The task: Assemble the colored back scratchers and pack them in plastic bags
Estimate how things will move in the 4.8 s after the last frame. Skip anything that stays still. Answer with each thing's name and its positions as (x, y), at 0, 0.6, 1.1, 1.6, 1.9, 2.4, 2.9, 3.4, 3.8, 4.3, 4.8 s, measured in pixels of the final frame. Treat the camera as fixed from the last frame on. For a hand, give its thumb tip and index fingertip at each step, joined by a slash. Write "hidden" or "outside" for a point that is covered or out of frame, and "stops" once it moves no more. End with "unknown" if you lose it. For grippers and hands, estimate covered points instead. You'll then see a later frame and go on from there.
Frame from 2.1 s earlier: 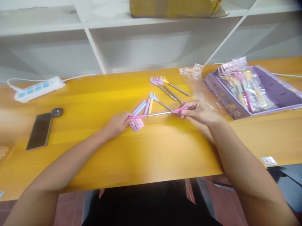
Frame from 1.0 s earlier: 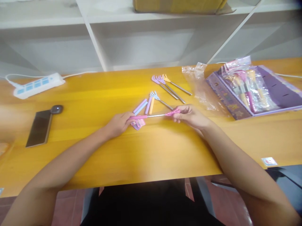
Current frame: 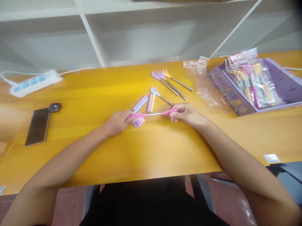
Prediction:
pink telescopic back scratcher: (151, 114) (151, 107) (135, 71) (138, 79) (131, 85) (129, 76) (157, 33) (171, 16) (150, 25) (134, 55) (127, 83)
left hand: (133, 117)/(134, 117) (132, 110)/(130, 111) (94, 76)/(82, 93) (113, 85)/(106, 95) (105, 85)/(102, 98) (92, 70)/(92, 89) outside outside outside (68, 65)/(72, 77) (101, 82)/(103, 95)
right hand: (167, 115)/(167, 116) (171, 106)/(168, 101) (176, 73)/(177, 64) (199, 64)/(178, 64) (179, 68)/(168, 70) (188, 60)/(172, 71) outside outside (301, 20)/(295, 18) (203, 59)/(200, 58) (163, 84)/(162, 85)

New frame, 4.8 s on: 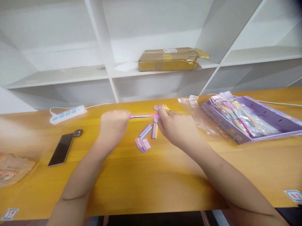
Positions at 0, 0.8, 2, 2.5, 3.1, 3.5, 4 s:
pink telescopic back scratcher: (139, 117) (142, 119) (145, 101) (150, 99) (158, 98) (159, 96) (141, 114)
left hand: (122, 116)/(122, 124) (129, 116)/(125, 125) (99, 105)/(97, 110) (86, 106)/(84, 115) (88, 106)/(86, 114) (85, 105)/(84, 113) (125, 116)/(126, 123)
right hand: (164, 118)/(164, 119) (156, 119)/(162, 122) (195, 96)/(192, 98) (213, 95)/(207, 93) (225, 91)/(229, 87) (231, 94)/(235, 94) (168, 113)/(166, 115)

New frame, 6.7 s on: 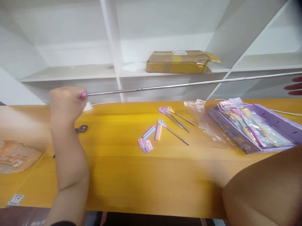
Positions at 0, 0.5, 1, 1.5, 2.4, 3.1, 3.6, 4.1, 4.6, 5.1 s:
pink telescopic back scratcher: (189, 85) (186, 82) (175, 84) (143, 109) (139, 112) (149, 119) (167, 129) (172, 127) (191, 126) (160, 149)
clear plastic bag: hidden hidden hidden hidden (204, 118) (207, 118) (170, 115) (153, 121) (156, 136) (125, 133)
left hand: (83, 98)/(74, 103) (80, 96)/(73, 103) (92, 101)/(88, 107) (126, 112)/(126, 119) (134, 118)/(132, 123) (144, 125)/(148, 116) (172, 144)/(169, 142) (174, 140)/(174, 144) (165, 140)/(161, 143) (138, 134)/(137, 137)

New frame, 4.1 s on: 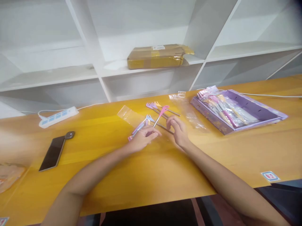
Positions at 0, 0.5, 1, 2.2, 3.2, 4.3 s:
pink telescopic back scratcher: (156, 122) (173, 119) (148, 145) (148, 147) (147, 139) (135, 138)
clear plastic bag: (134, 119) (138, 133) (112, 135) (116, 141) (115, 134) (114, 131)
left hand: (159, 134)/(160, 137) (150, 136)/(149, 139) (126, 133)/(126, 136) (138, 145)/(138, 143) (129, 136)/(128, 134) (129, 135)/(129, 138)
right hand: (171, 121)/(166, 126) (172, 115)/(169, 120) (149, 146)/(151, 152) (149, 145)/(144, 134) (151, 138)/(152, 128) (148, 141)/(146, 132)

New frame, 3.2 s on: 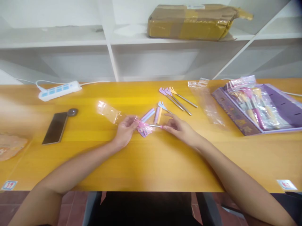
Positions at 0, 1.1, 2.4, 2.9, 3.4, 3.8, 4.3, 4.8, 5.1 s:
pink telescopic back scratcher: (156, 126) (144, 124) (134, 121) (135, 120) (137, 123) (136, 122) (137, 120) stops
clear plastic bag: (122, 117) (121, 114) (128, 116) (133, 120) (133, 117) (131, 116) (133, 114) stops
left hand: (139, 121)/(137, 119) (139, 120)/(137, 123) (148, 133)/(147, 131) (146, 128)/(145, 133) (152, 136)/(149, 137) (153, 137)/(149, 138) (156, 146)/(150, 142) (154, 146)/(151, 142) (154, 146)/(152, 142)
right hand: (162, 126)/(163, 116) (159, 130)/(158, 119) (154, 143)/(156, 135) (160, 145)/(154, 136) (156, 146)/(153, 143) (155, 140)/(156, 141) (153, 141)/(155, 141) stops

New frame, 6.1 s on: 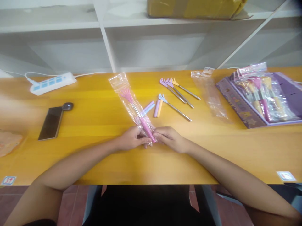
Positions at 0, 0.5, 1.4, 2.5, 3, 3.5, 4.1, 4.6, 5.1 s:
pink telescopic back scratcher: (139, 116) (137, 136) (145, 168) (146, 168) (146, 168) (147, 169) (147, 170) stops
clear plastic bag: (134, 109) (135, 131) (147, 164) (148, 165) (148, 165) (148, 166) stops
small pink label card: (147, 123) (147, 123) (147, 123) (154, 130) (160, 132) (159, 126) (156, 136) (155, 133) (159, 125)
left hand: (154, 140)/(153, 140) (124, 106)/(125, 107) (143, 132)/(147, 124) (141, 135)/(150, 126) (143, 134)/(150, 125) (147, 132)/(152, 128) (147, 134)/(152, 129) (146, 136)/(152, 125) unknown
right hand: (154, 135)/(152, 144) (151, 158)/(156, 161) (149, 130)/(147, 120) (151, 136)/(154, 126) (156, 131)/(157, 129) (160, 127)/(161, 125) (159, 138)/(152, 138) (159, 135)/(153, 138) (160, 126)/(156, 125)

